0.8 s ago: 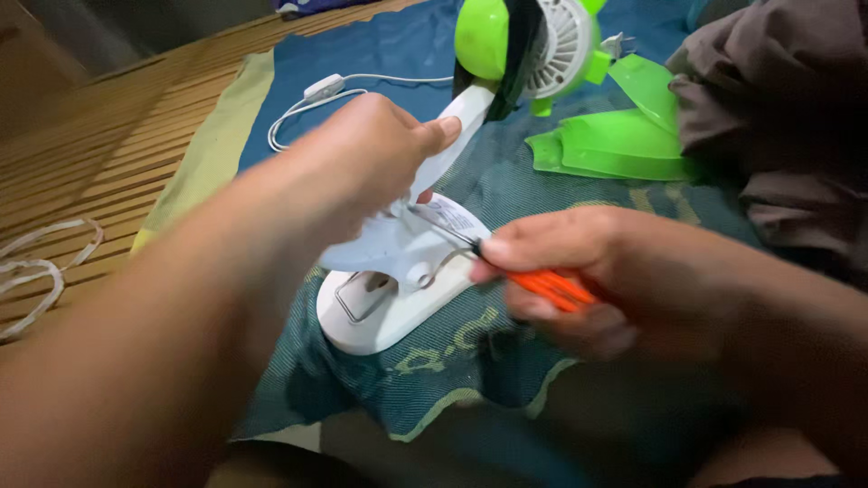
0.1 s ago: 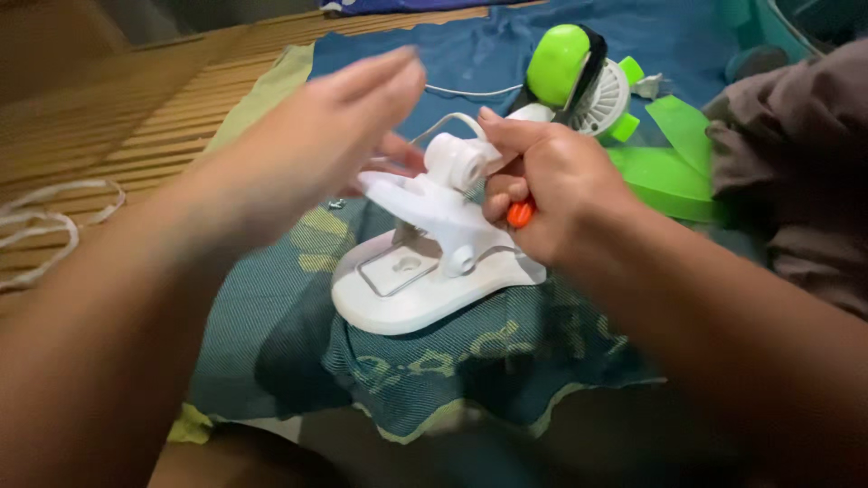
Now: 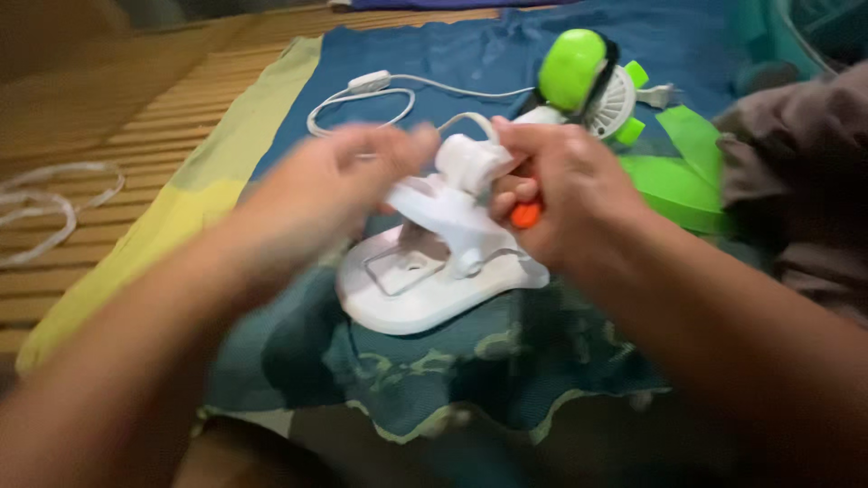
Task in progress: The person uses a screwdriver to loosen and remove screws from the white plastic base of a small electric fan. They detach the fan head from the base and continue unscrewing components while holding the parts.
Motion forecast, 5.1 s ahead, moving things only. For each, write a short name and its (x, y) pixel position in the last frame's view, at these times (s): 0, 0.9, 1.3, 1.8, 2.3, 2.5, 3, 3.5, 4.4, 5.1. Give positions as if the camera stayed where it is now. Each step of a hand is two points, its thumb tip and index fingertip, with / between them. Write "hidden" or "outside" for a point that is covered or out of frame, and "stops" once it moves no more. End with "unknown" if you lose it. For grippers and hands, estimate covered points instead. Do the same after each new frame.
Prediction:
white and green clip fan: (469, 169) (618, 49) (504, 85) (410, 116) (403, 144) (408, 142) (408, 139) (399, 132) (417, 130) (406, 124)
orange-handled screwdriver: (525, 213) hidden hidden (492, 100) (475, 101) (485, 104) (493, 103) (482, 106) (502, 137) (511, 154)
left hand: (420, 137)/(414, 146) (562, 115)/(543, 80) (482, 63)/(496, 45) (428, 128)/(394, 119) (423, 160)/(390, 158) (427, 157)/(390, 158) (426, 150)/(389, 155) (400, 134)/(377, 156) (402, 137)/(393, 139) (390, 120)/(361, 110)
right hand: (507, 118)/(515, 141) outside (524, 15)/outside (418, 48)/(429, 51) (397, 62)/(411, 84) (402, 61)/(411, 82) (416, 62)/(424, 85) (420, 83)/(432, 102) (442, 94)/(445, 122) (479, 111)/(478, 160)

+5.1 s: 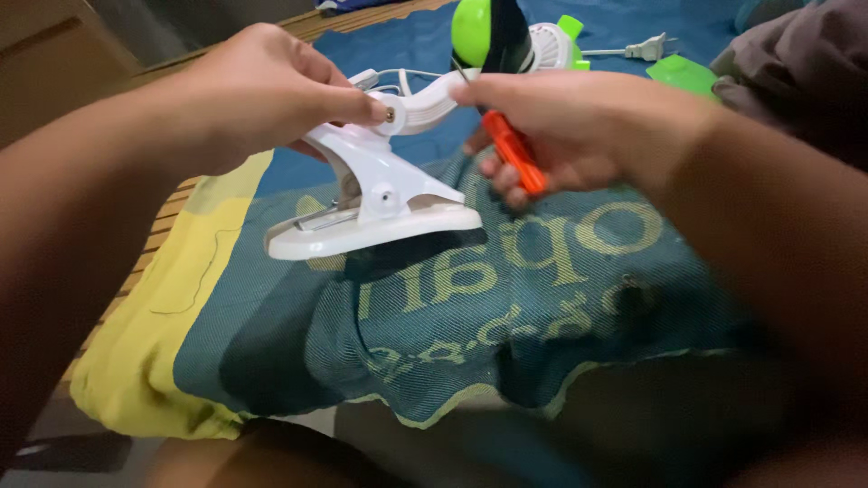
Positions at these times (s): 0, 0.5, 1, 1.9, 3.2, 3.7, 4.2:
orange-handled screwdriver: (502, 138) (493, 184) (485, 178) (483, 179) (495, 177) (497, 150) (500, 156)
left hand: (378, 117)/(353, 110) (374, 125)/(359, 136) (379, 122)/(362, 132) (378, 119)/(349, 117) (382, 133)/(353, 123) (389, 136)/(361, 128) (393, 136)/(365, 128)
right hand: (465, 99)/(471, 148) (469, 157)/(469, 210) (479, 150)/(475, 200) (466, 150)/(475, 208) (483, 143)/(477, 183) (457, 140)/(476, 165) (437, 151)/(452, 182)

